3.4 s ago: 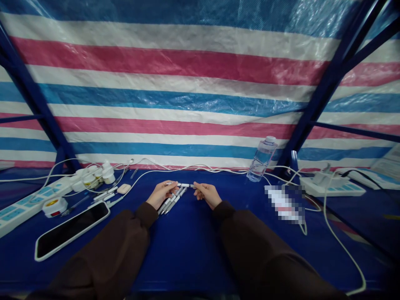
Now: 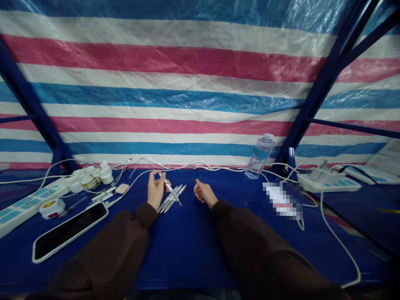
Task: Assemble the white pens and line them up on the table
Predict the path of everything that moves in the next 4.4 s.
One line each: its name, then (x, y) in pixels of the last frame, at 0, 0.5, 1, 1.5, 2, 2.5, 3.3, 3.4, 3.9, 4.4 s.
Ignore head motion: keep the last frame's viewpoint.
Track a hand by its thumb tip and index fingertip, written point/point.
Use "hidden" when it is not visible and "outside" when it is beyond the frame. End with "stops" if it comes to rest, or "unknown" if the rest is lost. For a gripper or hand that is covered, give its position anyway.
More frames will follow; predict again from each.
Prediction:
white pen with grey grip: (173, 192) (174, 190) (174, 191) (175, 194) (178, 190) (184, 196) (192, 197) stops
white pen with grey grip: (175, 198) (175, 198) (175, 198) (175, 198) (175, 198) (175, 198) (173, 197) (172, 197) (172, 198) (174, 187)
left hand: (167, 174)/(163, 173) (167, 174)/(162, 171) (168, 174)/(164, 174) (172, 176)/(168, 176) (173, 177)/(170, 171) (182, 184)/(179, 174) (177, 192)/(173, 193) (177, 192)/(172, 193) (175, 192)/(171, 195) (178, 185)/(174, 189)
right hand: (196, 178)/(196, 192) (196, 178)/(195, 191) (196, 178)/(195, 192) (195, 178)/(195, 192) (190, 183)/(193, 194) (183, 198)/(185, 205) (192, 196)/(196, 200) (192, 196)/(196, 200) (190, 196)/(196, 202) (191, 198)/(196, 205)

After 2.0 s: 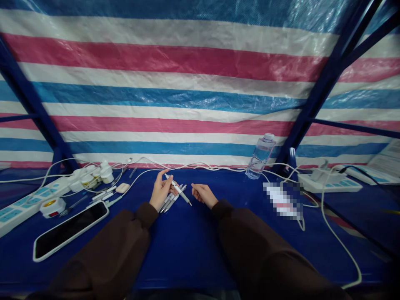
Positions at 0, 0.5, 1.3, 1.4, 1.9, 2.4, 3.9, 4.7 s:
white pen with grey grip: (179, 190) (184, 196) (193, 197) (193, 197) (192, 197) (192, 200) stops
white pen with grey grip: (175, 198) (175, 198) (174, 197) (173, 197) (172, 197) (175, 187) (180, 185) (182, 187)
left hand: (174, 177)/(170, 170) (182, 184)/(179, 173) (177, 192)/(173, 192) (177, 192)/(172, 192) (176, 192)/(171, 195) (178, 185)/(174, 189) (180, 187)/(181, 186) (182, 188)/(182, 186)
right hand: (191, 183)/(193, 194) (183, 198)/(185, 204) (192, 196)/(197, 200) (192, 196)/(197, 200) (190, 195)/(196, 202) (191, 197)/(196, 205) (200, 184)/(195, 173) (197, 188)/(190, 182)

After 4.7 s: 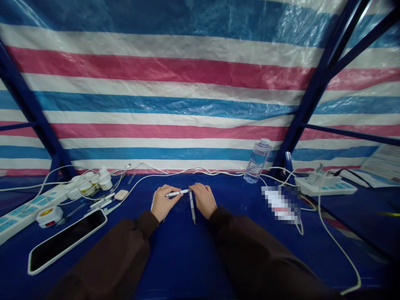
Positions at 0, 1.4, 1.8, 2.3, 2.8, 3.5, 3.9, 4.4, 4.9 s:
white pen with grey grip: (181, 193) (181, 193) (182, 193) (182, 193) (181, 193) (177, 188) (170, 187) stops
left hand: (181, 193)/(181, 191) (182, 193)/(176, 194) (183, 193)/(176, 195) (183, 193)/(176, 196) (183, 193)/(176, 196) (177, 190)/(175, 192) (173, 183)/(175, 186) stops
right hand: (196, 193)/(188, 187) (191, 194)/(187, 192) (190, 193)/(189, 194) (190, 193)/(188, 193) (189, 195)/(186, 192) (203, 188)/(199, 188) (202, 183)/(200, 184) (201, 183)/(199, 185) (198, 187)/(200, 185)

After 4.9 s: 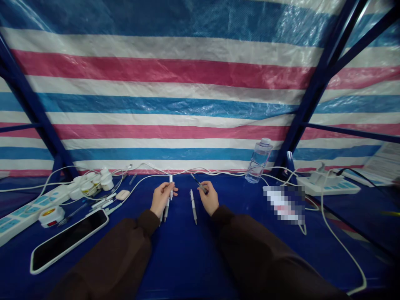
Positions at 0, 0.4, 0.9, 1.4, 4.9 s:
white pen with grey grip: (171, 187) (176, 187) (179, 191) (182, 192) (183, 191)
left hand: (174, 184)/(175, 187) (177, 190)/(177, 188) (176, 191)/(179, 190) (177, 192)/(180, 192) (183, 191)/(177, 190)
right hand: (200, 188)/(201, 186) (200, 189)/(200, 188) (195, 192)/(192, 190) (191, 195)/(190, 193) unknown

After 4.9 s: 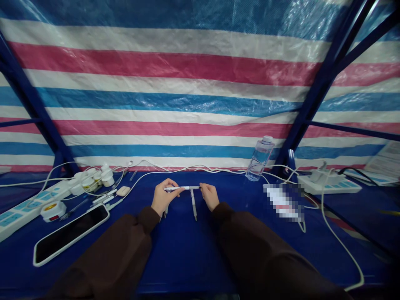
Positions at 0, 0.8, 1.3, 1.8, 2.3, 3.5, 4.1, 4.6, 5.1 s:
white pen with grey grip: (183, 188) (167, 195) (163, 200) (162, 199) (172, 182) (178, 190) (184, 196) (186, 202) (190, 203)
left hand: (183, 187)/(178, 187) (155, 174)/(163, 183) (157, 178)/(157, 187) (154, 180)/(154, 185) (165, 176)/(160, 171) (174, 179)/(168, 169) (182, 196)/(187, 192) (184, 204)/(192, 197) (188, 205)/(192, 196)

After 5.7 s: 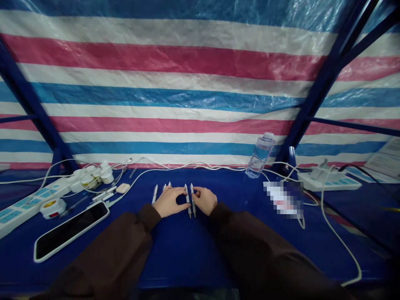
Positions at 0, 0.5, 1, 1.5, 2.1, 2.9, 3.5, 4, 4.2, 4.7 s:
white pen with grey grip: (168, 193) (168, 193) (168, 193) (168, 193) (167, 195) (167, 181) (182, 183) (183, 186) (182, 188) (179, 185)
left hand: (190, 205)/(189, 195) (189, 205)/(190, 195) (189, 205)/(188, 196) (172, 188)/(166, 187) (173, 190)/(167, 194) (168, 175)/(169, 179) (177, 179)/(178, 186) (183, 185)/(180, 185) (185, 189)/(181, 188) (181, 186)/(181, 185)
right hand: (193, 194)/(191, 190) (193, 194)/(189, 190) (191, 194)/(188, 190) (191, 194)/(189, 190) (191, 193)/(189, 190) (195, 184)/(191, 183) (202, 176)/(200, 188) (203, 175)/(203, 190) (202, 175)/(202, 190) (199, 178)/(198, 187)

